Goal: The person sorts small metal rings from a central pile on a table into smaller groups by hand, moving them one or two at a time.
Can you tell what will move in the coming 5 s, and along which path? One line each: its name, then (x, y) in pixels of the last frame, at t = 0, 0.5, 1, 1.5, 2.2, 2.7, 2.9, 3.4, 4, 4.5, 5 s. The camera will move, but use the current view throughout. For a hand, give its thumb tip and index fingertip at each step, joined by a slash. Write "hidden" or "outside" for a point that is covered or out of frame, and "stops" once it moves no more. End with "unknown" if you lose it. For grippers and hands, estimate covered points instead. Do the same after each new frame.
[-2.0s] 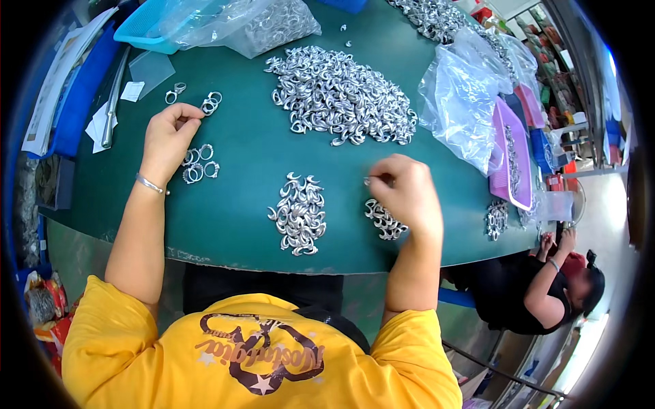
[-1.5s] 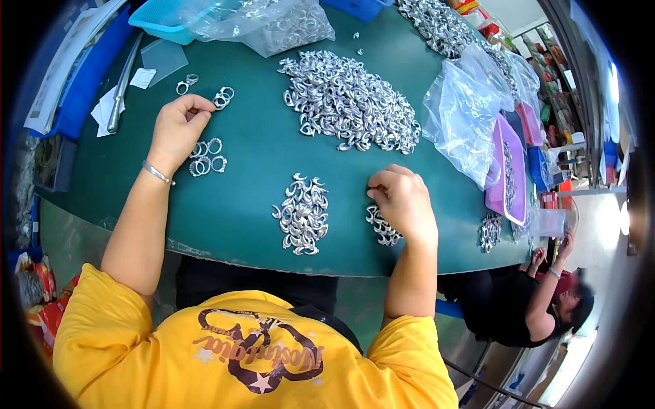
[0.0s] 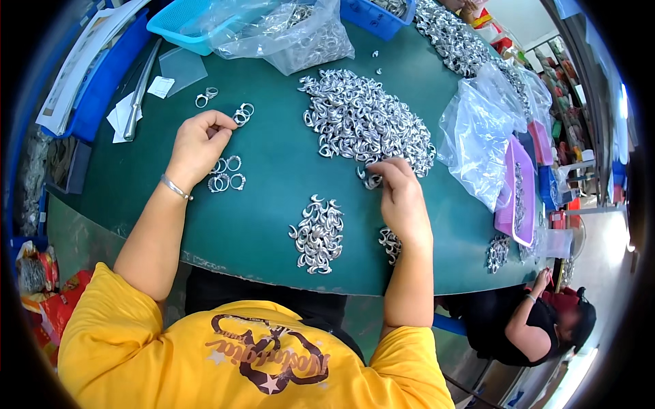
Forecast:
curved silver metal piece: (372, 182) (369, 190) (368, 190) (371, 191) (379, 199) hidden hidden hidden hidden hidden hidden
curved silver metal piece: (367, 183) (364, 191) (364, 191) (364, 191) (364, 191) (365, 193) (362, 205) hidden hidden hidden hidden
curved silver metal piece: (361, 173) (346, 179) (346, 179) (346, 179) (346, 179) (346, 179) (346, 179) (346, 179) (346, 179) (354, 187) (407, 222)
right hand: (388, 182)/(376, 166) (382, 182)/(379, 176) (403, 193)/(401, 189) (381, 190)/(381, 183) (383, 198)/(385, 192) (367, 192)/(363, 185) (370, 205)/(372, 198) (374, 193)/(375, 189) (370, 198)/(377, 196) (361, 185)/(358, 175) (412, 219)/(411, 215)

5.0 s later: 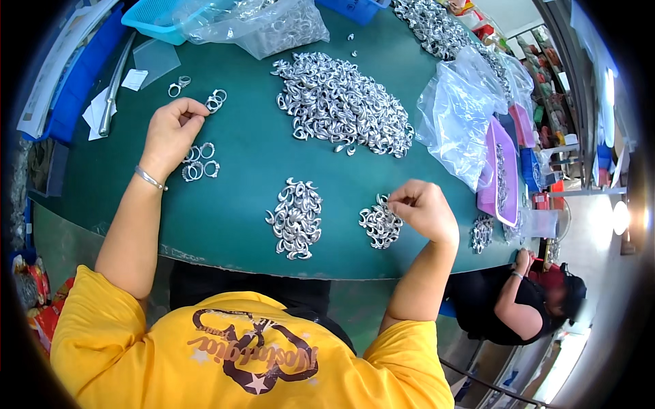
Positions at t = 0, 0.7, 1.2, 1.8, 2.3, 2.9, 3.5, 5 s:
curved silver metal piece: (339, 148) (339, 148) (339, 148) (339, 148) (339, 148) (339, 148) (360, 188) (353, 191)
curved silver metal piece: (351, 151) (353, 177) (388, 190) hidden hidden hidden hidden hidden
right hand: (393, 201)/(392, 197) (365, 169)/(363, 164) (391, 193)/(388, 188) (351, 173)/(354, 168) (320, 177)/(304, 161) (381, 158)/(373, 147) (365, 184)/(370, 177) (357, 179)/(361, 176)

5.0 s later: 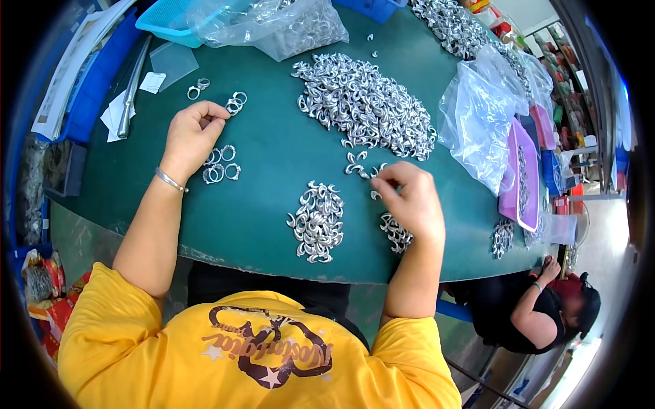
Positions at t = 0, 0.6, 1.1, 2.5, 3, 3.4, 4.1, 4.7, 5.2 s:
curved silver metal piece: (375, 173) (375, 173) (375, 173) (371, 185) (367, 196) hidden hidden hidden hidden
curved silver metal piece: (363, 175) (363, 175) (363, 175) (363, 175) (363, 175) (358, 181) (372, 186) (362, 190) (360, 191)
right hand: (379, 182)/(382, 179) (380, 199)/(381, 193) (376, 200)/(376, 196) (384, 183)/(384, 179) (370, 197)/(374, 195) (364, 185)/(365, 180) (380, 184)/(382, 179) (364, 192)/(368, 188) (366, 190)/(369, 185)

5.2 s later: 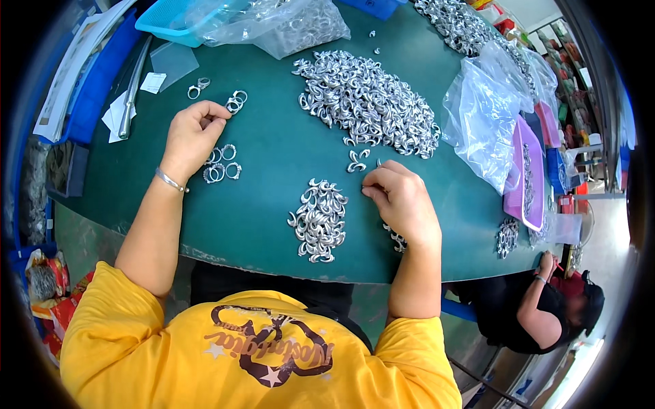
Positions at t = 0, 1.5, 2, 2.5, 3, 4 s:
curved silver metal piece: (363, 189) (360, 193) (358, 192) (355, 192) (352, 191) (366, 205)

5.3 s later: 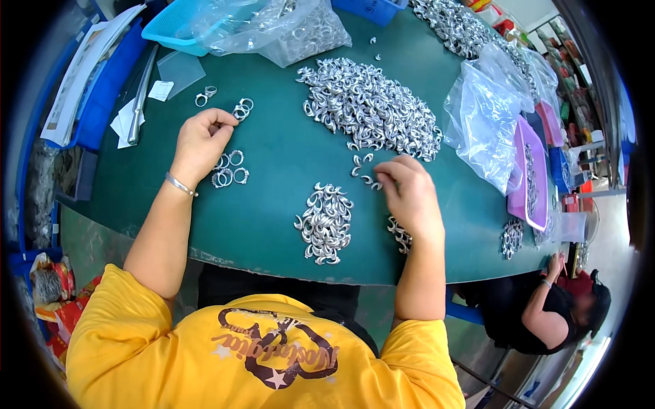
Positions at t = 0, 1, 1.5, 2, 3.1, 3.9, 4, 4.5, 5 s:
curved silver metal piece: (367, 157) (382, 170) (386, 178) (415, 202) hidden hidden hidden hidden hidden
right hand: (382, 175)/(381, 170) (394, 176)/(395, 170) (403, 173)/(403, 167) (420, 202)/(418, 198) (386, 179)/(388, 179) (373, 189)/(369, 187) (374, 191)/(369, 188) (369, 196)/(369, 196) (377, 193)/(375, 188)

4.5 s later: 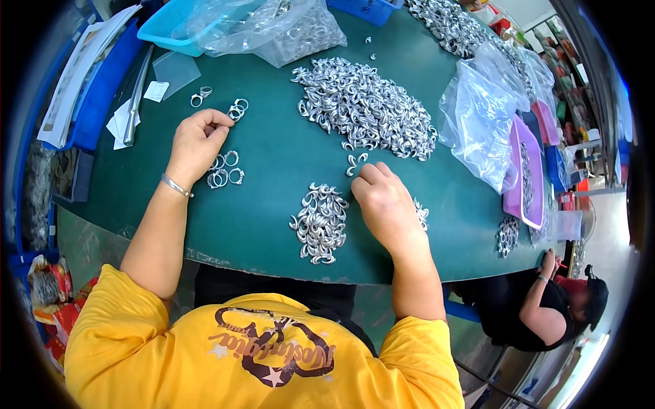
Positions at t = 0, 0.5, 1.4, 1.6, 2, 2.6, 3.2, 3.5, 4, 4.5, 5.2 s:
curved silver metal piece: (350, 171) (350, 171) (350, 171) (350, 171) (350, 171) (357, 191) (421, 208) hidden hidden hidden hidden
curved silver metal piece: (362, 156) (362, 156) (362, 156) (362, 156) (362, 156) (362, 156) (362, 156) (362, 156) (369, 179) (369, 185) hidden
right hand: (363, 195)/(364, 195) (372, 192)/(370, 187) (358, 203)/(362, 207) (344, 192)/(350, 194) (380, 182)/(379, 178) (366, 194)/(365, 186) (416, 212)/(416, 207) (398, 190)/(397, 185) (370, 190)/(373, 191) (367, 193)/(370, 188) (356, 169)/(363, 168)

